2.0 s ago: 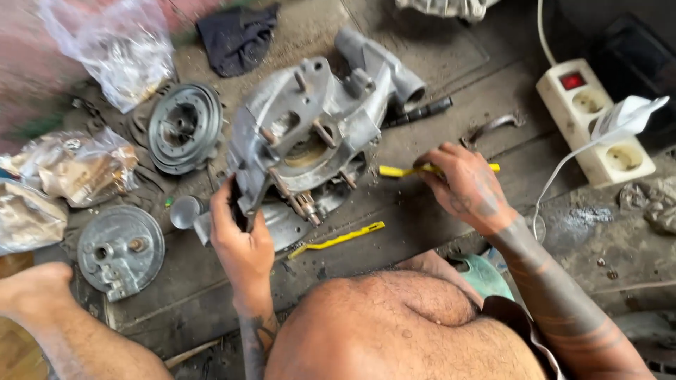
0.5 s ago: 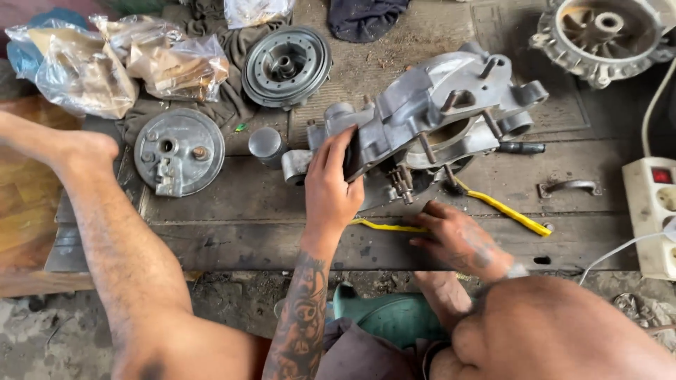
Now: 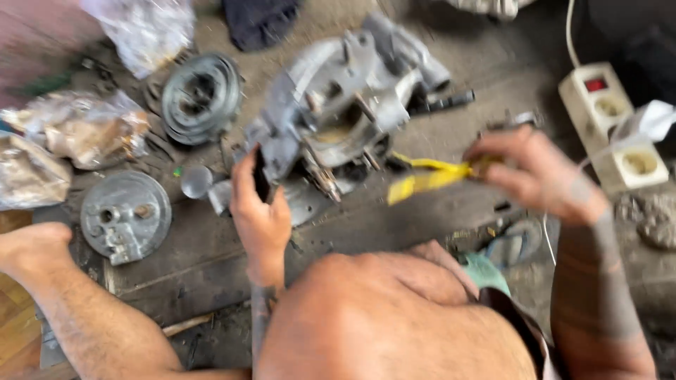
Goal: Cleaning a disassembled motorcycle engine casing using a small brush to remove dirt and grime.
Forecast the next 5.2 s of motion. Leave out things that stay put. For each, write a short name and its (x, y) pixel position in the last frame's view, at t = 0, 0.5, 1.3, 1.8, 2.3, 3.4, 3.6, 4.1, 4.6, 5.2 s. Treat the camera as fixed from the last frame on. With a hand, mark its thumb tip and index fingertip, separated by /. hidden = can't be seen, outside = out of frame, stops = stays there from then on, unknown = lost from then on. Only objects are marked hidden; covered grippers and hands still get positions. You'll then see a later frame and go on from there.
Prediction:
grey metal engine casing: (333, 118) (336, 122) (333, 123) (333, 122) (329, 123) (337, 116) (336, 117) (350, 106) (339, 98) (333, 99)
yellow brush with brass bristles: (449, 175) (435, 89) (425, 73) (428, 68) (425, 66) (453, 47) (452, 49) (449, 51) (424, 62) (432, 39)
left hand: (280, 191)/(258, 155) (280, 185)/(264, 152) (279, 184)/(261, 152) (281, 184)/(260, 152) (281, 185)/(260, 155) (285, 179)/(267, 145) (286, 179)/(267, 147) (337, 159)/(289, 80) (318, 115)/(273, 59) (311, 115)/(268, 60)
right hand: (479, 182)/(461, 172) (434, 92)/(449, 82) (426, 79)/(431, 70) (425, 75)/(429, 67) (421, 77)/(426, 64) (413, 79)/(428, 71) (411, 80)/(425, 72) (407, 84)/(423, 77) (395, 84)/(412, 74) (394, 69)/(411, 56)

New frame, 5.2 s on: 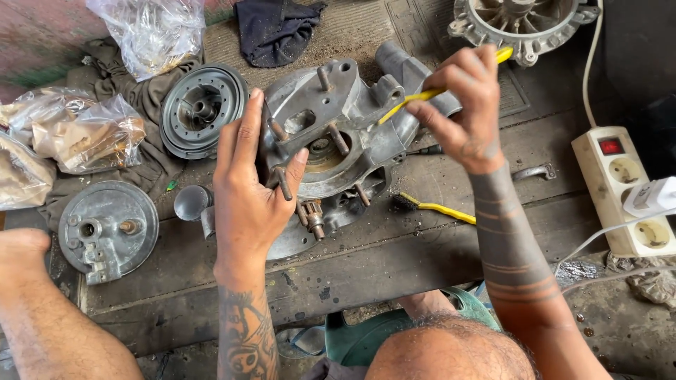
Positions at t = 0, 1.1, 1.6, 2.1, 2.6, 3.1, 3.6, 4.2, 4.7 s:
yellow brush with brass bristles: (441, 89) (425, 107) (431, 102) (431, 102) (421, 112) (429, 107) (433, 103) (441, 103) (427, 121)
right hand: (399, 110)/(419, 96) (390, 117)/(411, 109) (391, 118)/(409, 108) (392, 120)/(410, 111) (391, 121)/(412, 114) (393, 121)/(414, 114) (397, 120)/(416, 108) (409, 106)/(426, 104) (397, 130)/(412, 123)

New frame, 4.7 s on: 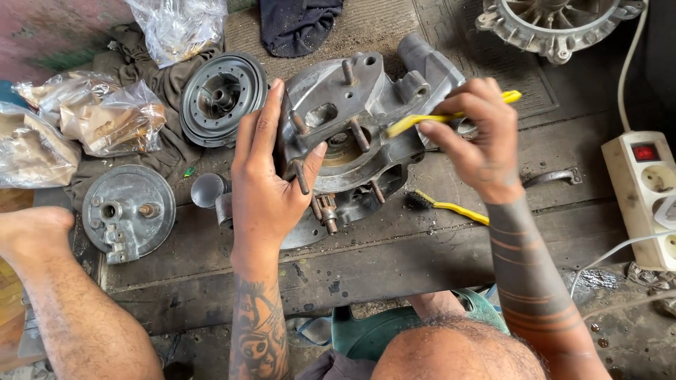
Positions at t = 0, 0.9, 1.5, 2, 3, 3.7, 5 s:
yellow brush with brass bristles: (452, 114) (437, 105) (462, 86) (478, 82) (469, 103) (486, 86) (494, 79)
right hand: (420, 122)/(436, 116) (406, 122)/(420, 109) (428, 101)/(442, 87) (435, 99)/(452, 90) (429, 114)/(445, 104) (435, 102)/(456, 95) (452, 87)/(469, 84)

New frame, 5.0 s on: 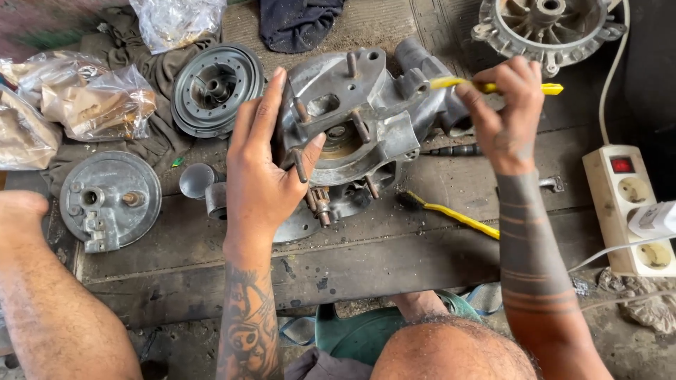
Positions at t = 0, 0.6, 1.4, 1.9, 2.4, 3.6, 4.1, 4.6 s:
yellow brush with brass bristles: (490, 87) (463, 104) (459, 106) (446, 101) (485, 80) (493, 83) (493, 90) (468, 103)
right hand: (450, 92)/(466, 89) (427, 113)/(446, 109) (420, 116)/(437, 107) (412, 114)/(428, 108) (435, 89)/(453, 85) (438, 95)/(456, 88) (443, 95)/(464, 91) (432, 115)/(450, 107)

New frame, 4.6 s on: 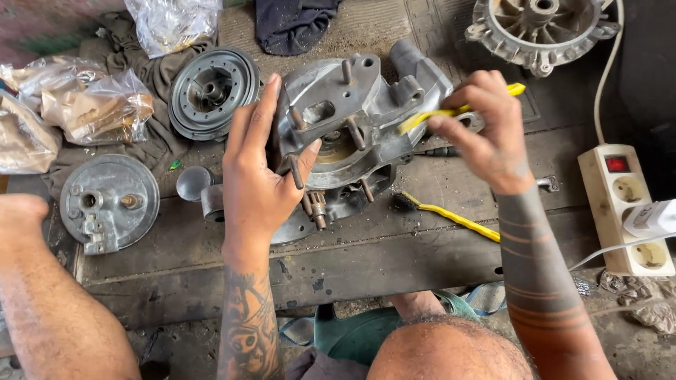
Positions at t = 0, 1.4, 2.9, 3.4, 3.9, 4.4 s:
yellow brush with brass bristles: (461, 109) (441, 103) (494, 79) (451, 116) (441, 102) (457, 93)
right hand: (426, 121)/(443, 113) (404, 121)/(425, 114) (487, 80)/(490, 85) (421, 121)/(431, 120) (396, 120)/(415, 113) (411, 101)/(425, 101)

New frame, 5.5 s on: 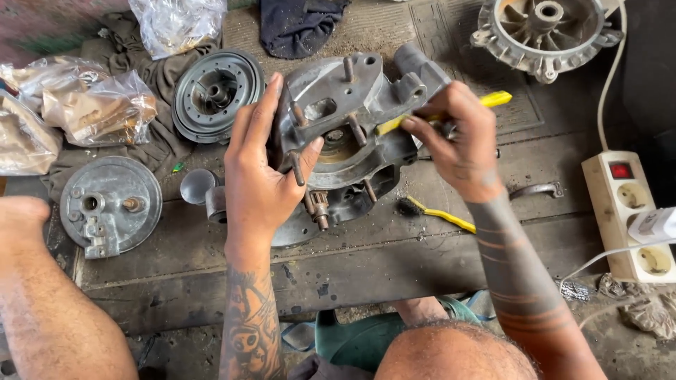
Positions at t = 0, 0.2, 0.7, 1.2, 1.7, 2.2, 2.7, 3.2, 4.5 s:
yellow brush with brass bristles: (444, 113) (488, 94) (485, 105) (480, 102) (451, 118) (458, 109) (487, 91) (477, 99) (463, 109)
right hand: (412, 119)/(429, 114) (447, 93)/(469, 96) (445, 100)/(464, 103) (444, 104)/(463, 104) (419, 123)/(436, 116) (412, 115)/(430, 115) (438, 93)/(458, 94) (422, 102)/(442, 102) (429, 102)/(443, 109)

